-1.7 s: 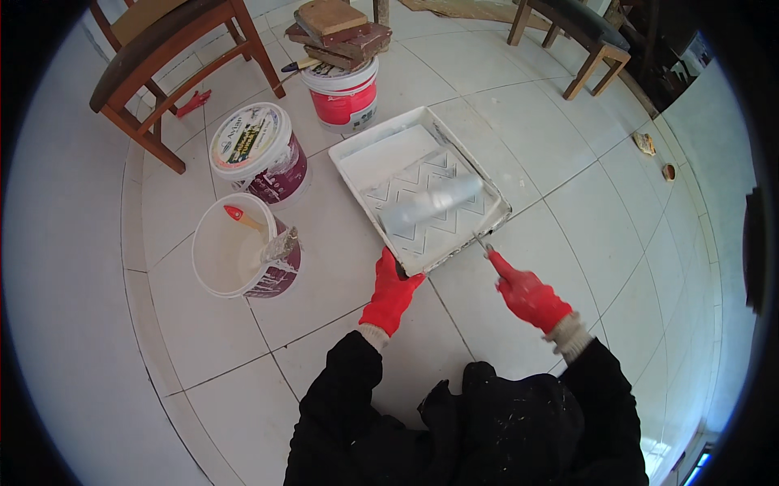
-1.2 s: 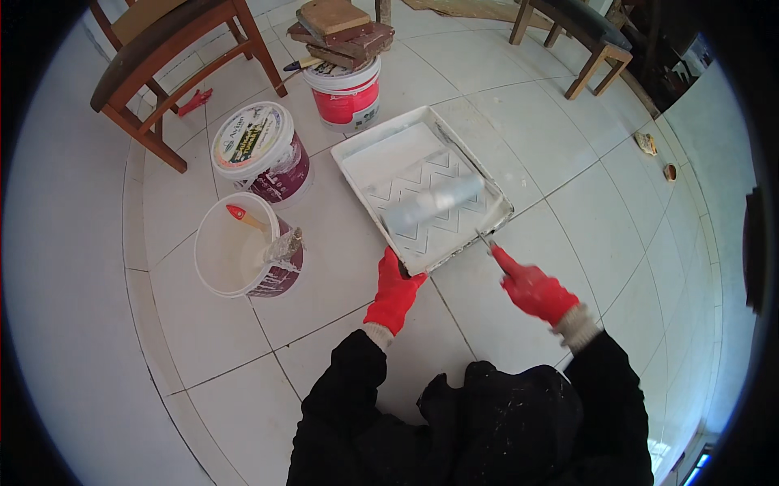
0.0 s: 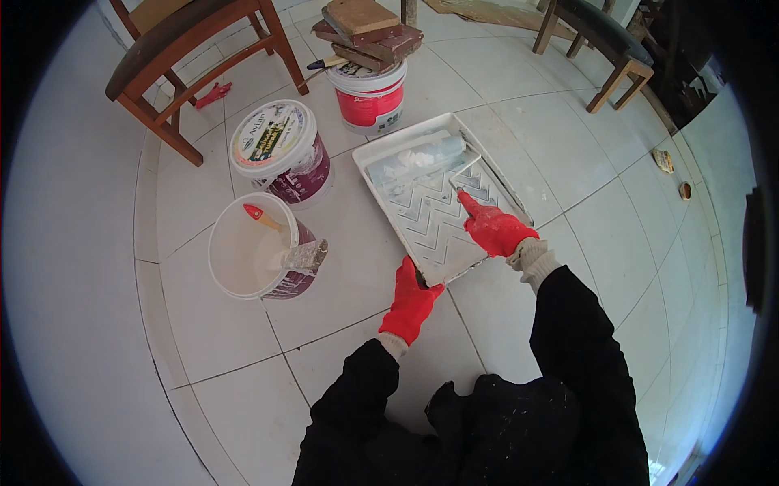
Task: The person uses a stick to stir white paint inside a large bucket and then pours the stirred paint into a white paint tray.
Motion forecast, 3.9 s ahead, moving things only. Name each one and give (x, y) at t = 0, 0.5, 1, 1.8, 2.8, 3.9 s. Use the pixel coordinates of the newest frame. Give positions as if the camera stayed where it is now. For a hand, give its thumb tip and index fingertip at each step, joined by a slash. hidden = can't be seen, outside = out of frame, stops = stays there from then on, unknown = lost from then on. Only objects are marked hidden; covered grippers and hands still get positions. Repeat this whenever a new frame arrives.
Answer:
paint roller: (417, 162) (418, 159) (440, 197) (420, 158) (476, 138) (429, 158)
right hand: (472, 218)/(465, 189) (468, 230)/(465, 200) (504, 275)/(499, 242) (468, 232)/(474, 228) (503, 221)/(513, 199) (467, 252)/(478, 225)

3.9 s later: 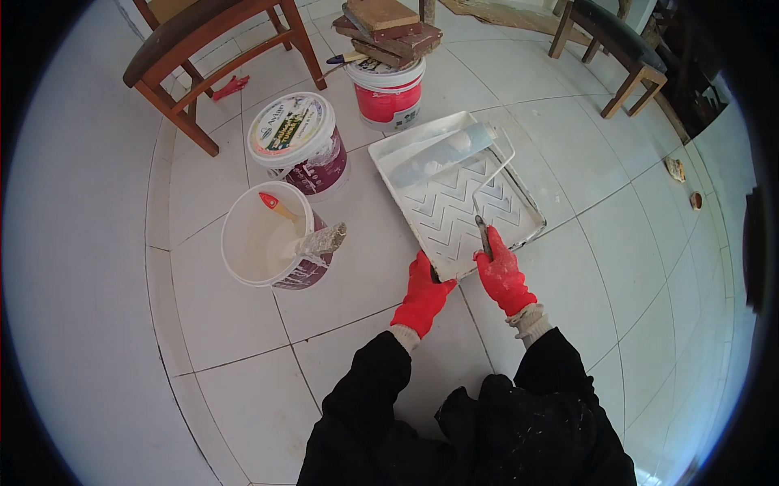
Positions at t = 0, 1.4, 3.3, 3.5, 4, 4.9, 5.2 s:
paint roller: (443, 156) (437, 157) (445, 145) (440, 159) (463, 213) (482, 221) (446, 186)
left hand: (450, 276)/(434, 246) (449, 276)/(433, 248) (452, 276)/(436, 248) (450, 274)/(435, 249) (444, 282)/(426, 251) (444, 277)/(422, 247) (424, 274)/(412, 243)
right hand: (478, 251)/(489, 224) (473, 248)/(485, 223) (464, 227)/(479, 207) (467, 243)/(473, 226) (520, 296)/(510, 291) (525, 304)/(527, 272) (481, 264)/(485, 240)

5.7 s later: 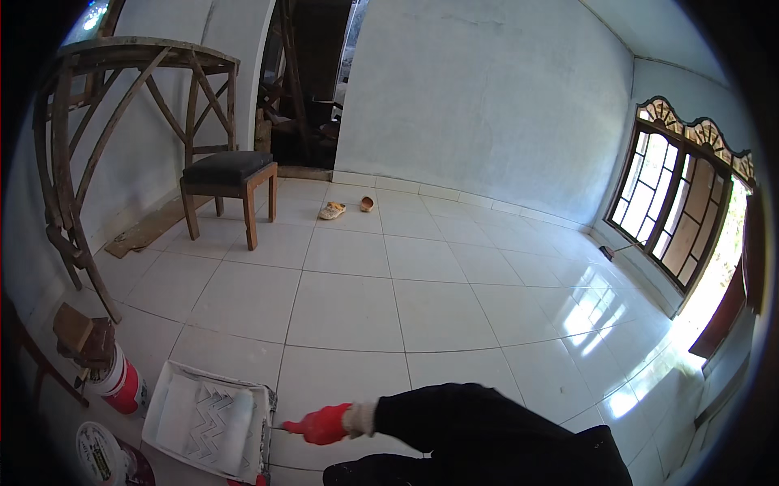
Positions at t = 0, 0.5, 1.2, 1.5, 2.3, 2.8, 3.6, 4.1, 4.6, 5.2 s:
paint roller: (237, 431) (245, 428) (186, 410) (182, 402) (230, 423) (200, 415) (178, 403) (203, 416) (247, 429) (205, 419)
left hand: (252, 467)/(228, 462) (267, 471)/(237, 462) (272, 465)/(243, 454) (272, 462)/(243, 451) (272, 460)/(244, 455) (271, 463)/(243, 458) (270, 465)/(246, 460) (270, 465)/(243, 461) (282, 471)/(243, 474) (272, 466)/(239, 460)
right hand: (313, 430)/(289, 419) (319, 438)/(301, 424) (242, 420)/(225, 403) (231, 418)/(215, 401) (310, 426)/(292, 413) (269, 418)/(253, 409) (239, 422)/(225, 408) (278, 427)/(258, 411) (337, 426)/(316, 412) (277, 420)/(262, 411)

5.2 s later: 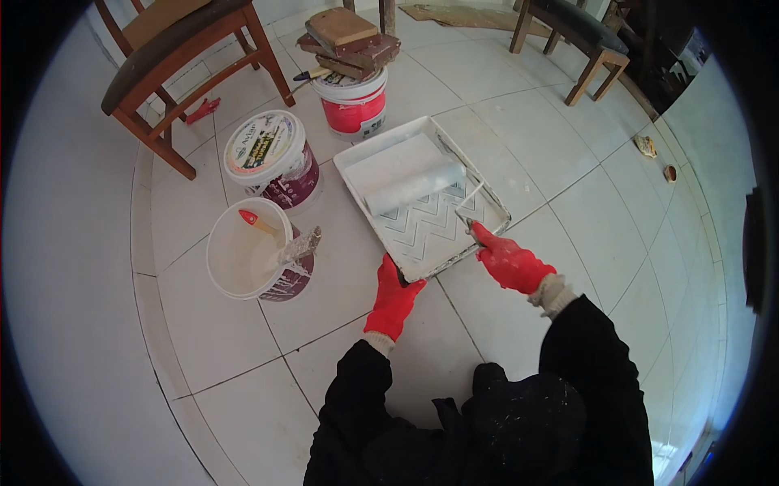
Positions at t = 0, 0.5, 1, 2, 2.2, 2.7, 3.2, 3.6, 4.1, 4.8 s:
paint roller: (416, 188) (429, 209) (424, 204) (392, 160) (395, 159) (407, 170) (436, 213) (420, 190) (405, 176) (395, 152)
right hand: (484, 251)/(477, 229) (500, 280)/(496, 248) (498, 264)/(493, 237) (442, 218)/(438, 193) (431, 222)/(424, 196) (446, 236)/(448, 209) (490, 297)/(491, 263) (477, 270)/(474, 235) (465, 244)/(460, 213) (437, 214)/(435, 185)

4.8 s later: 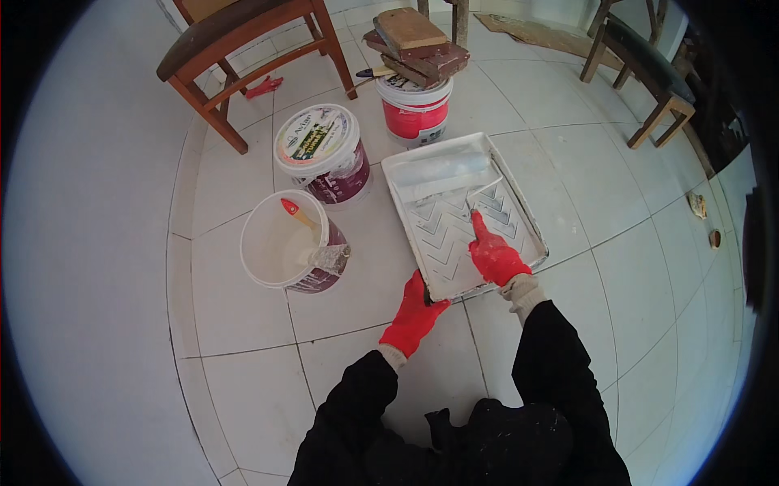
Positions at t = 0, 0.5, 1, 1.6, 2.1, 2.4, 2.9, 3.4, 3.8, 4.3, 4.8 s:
paint roller: (444, 169) (463, 220) (471, 232) (445, 231) (445, 231) (468, 231) (452, 194) (447, 195) (472, 239) (425, 224) (425, 224)
white paint tray: (463, 216) (461, 218) (461, 218) (461, 218) (461, 218) (461, 218) (462, 218) (437, 212) stops
near-empty purple and white bucket with brush: (291, 241) (291, 241) (288, 244) (281, 257) (274, 261) (272, 254) stops
paint-covered stirring stick: (321, 259) (321, 259) (328, 259) (311, 277) (318, 256) stops
purple and white bucket of white paint: (329, 165) (329, 165) (329, 165) (329, 165) (329, 165) (329, 165) (329, 165) (329, 165) (329, 165) (314, 168) (269, 166)
left hand: (450, 299)/(432, 263) (403, 309)/(389, 295) (253, 245)/(255, 244) (252, 263)/(252, 255) (240, 274)/(243, 270) (282, 307)/(271, 302) (445, 295)/(427, 263) (362, 337)/(376, 326) (271, 156)/(266, 158) (292, 164)/(296, 171) (279, 146)/(283, 150)
right hand: (474, 240)/(478, 210) (502, 313)/(507, 274) (513, 339)/(527, 298) (437, 277)/(436, 239) (439, 294)/(449, 253) (502, 317)/(514, 284) (489, 261)/(492, 235) (495, 266)/(496, 238) (516, 317)/(520, 293) (481, 273)/(484, 245) (341, 118)/(353, 114)

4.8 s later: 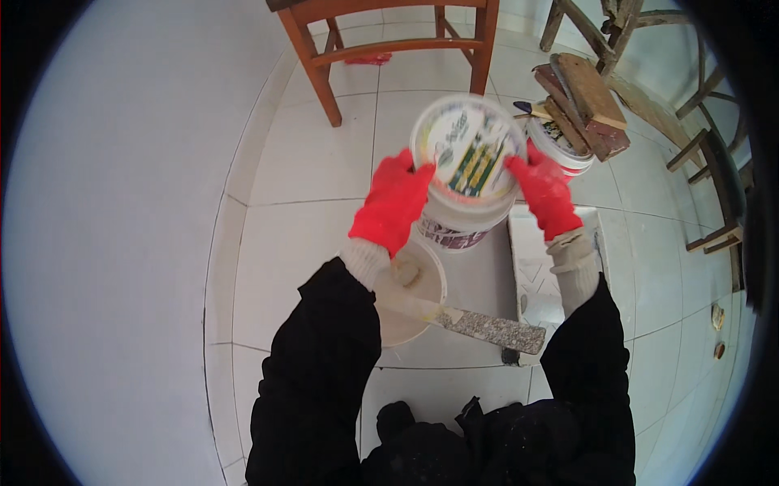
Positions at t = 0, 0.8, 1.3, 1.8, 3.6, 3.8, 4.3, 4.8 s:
paint-covered stirring stick: (463, 321) (455, 328) (516, 290) (578, 205) (595, 231) (584, 247) (567, 264) (576, 255)
printed white bucket lid: (469, 151) (294, 281) (304, 294) stops
purple and white bucket of white paint: (460, 211) (460, 211) (460, 211) (479, 197) (537, 227) (539, 230) (542, 234) (546, 234)
left hand: (434, 160)/(429, 161) (281, 309)/(289, 294) (296, 274)/(291, 252) (427, 166)/(416, 181) (468, 202)/(456, 187) (470, 203)/(461, 193) (468, 201)/(455, 187) (463, 197)/(449, 186)
right hand: (507, 155)/(512, 150) (450, 338)/(433, 319) (579, 281)/(554, 260) (611, 202)/(592, 184) (602, 202)/(587, 231) (605, 220)/(596, 246) (634, 259)/(622, 272) (646, 285)/(640, 298)

